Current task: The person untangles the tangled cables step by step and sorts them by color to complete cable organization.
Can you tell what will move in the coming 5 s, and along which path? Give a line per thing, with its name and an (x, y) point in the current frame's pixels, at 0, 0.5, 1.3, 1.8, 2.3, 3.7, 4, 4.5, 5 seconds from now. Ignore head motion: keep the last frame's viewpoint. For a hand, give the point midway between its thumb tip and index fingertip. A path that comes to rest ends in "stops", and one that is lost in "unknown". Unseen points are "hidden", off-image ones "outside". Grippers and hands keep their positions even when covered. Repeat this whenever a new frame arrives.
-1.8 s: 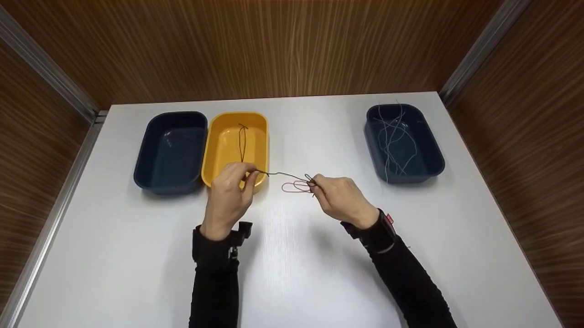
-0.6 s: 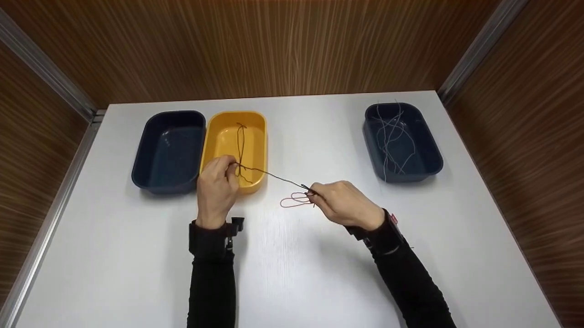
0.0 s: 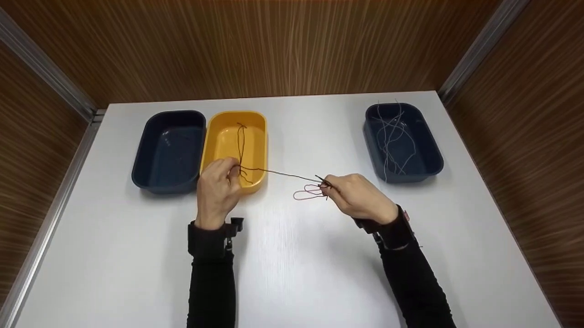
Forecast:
tangled red and black cable bundle: (318, 189) (341, 173) (341, 180) (342, 182) (338, 185) (354, 159) (351, 158) (345, 161) (343, 162)
black cable: (276, 172) (292, 179) (290, 182) (288, 180) (284, 179) (244, 143) (225, 125) (218, 136) (232, 145)
left hand: (243, 164) (258, 187) (249, 188) (244, 185) (239, 183) (207, 166) (201, 158) (216, 159) (237, 167)
right hand: (331, 190) (349, 176) (349, 181) (352, 183) (345, 184) (361, 161) (359, 161) (353, 163) (351, 164)

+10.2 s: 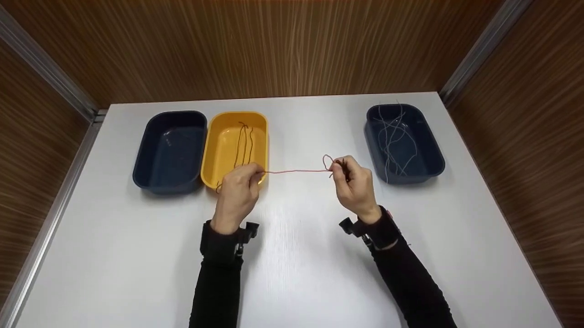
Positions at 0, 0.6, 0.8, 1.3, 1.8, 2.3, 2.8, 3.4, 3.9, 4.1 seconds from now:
tangled red and black cable bundle: (336, 165) (367, 148) (371, 146) (368, 148) (331, 169) (332, 173) (356, 164) (373, 145) stops
red cable: (297, 170) (320, 173) (321, 179) (317, 178) (283, 174) (282, 176) (293, 174) (312, 172) (326, 181) (326, 183)
left hand: (269, 171) (290, 190) (293, 198) (283, 198) (245, 170) (243, 169) (250, 174) (269, 190) (287, 210) (290, 213)
right hand: (338, 164) (366, 149) (371, 145) (368, 145) (333, 174) (332, 178) (349, 167) (372, 143) (378, 140) (378, 140)

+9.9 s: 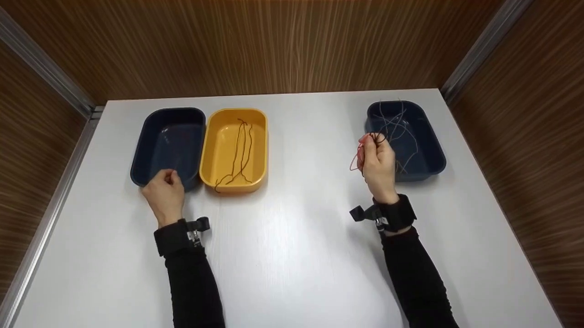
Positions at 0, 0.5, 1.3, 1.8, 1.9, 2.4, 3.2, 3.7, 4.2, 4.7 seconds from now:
tangled red and black cable bundle: (368, 146) (364, 147) (366, 147) (346, 160) (339, 164) (323, 176) (328, 178) (344, 162) (358, 155) (363, 154)
red cable: (157, 143) (170, 148) hidden hidden hidden hidden hidden hidden hidden hidden
black cable: hidden hidden hidden hidden hidden hidden (314, 189) (335, 186) (344, 188) (349, 181)
left hand: (179, 170) (187, 172) (215, 151) (299, 172) (311, 177) (320, 184) (309, 184) (327, 199) (349, 222) (344, 222)
right hand: (369, 138) (364, 140) (365, 140) (343, 157) (335, 162) (319, 175) (327, 177) (341, 160) (354, 148) (363, 144)

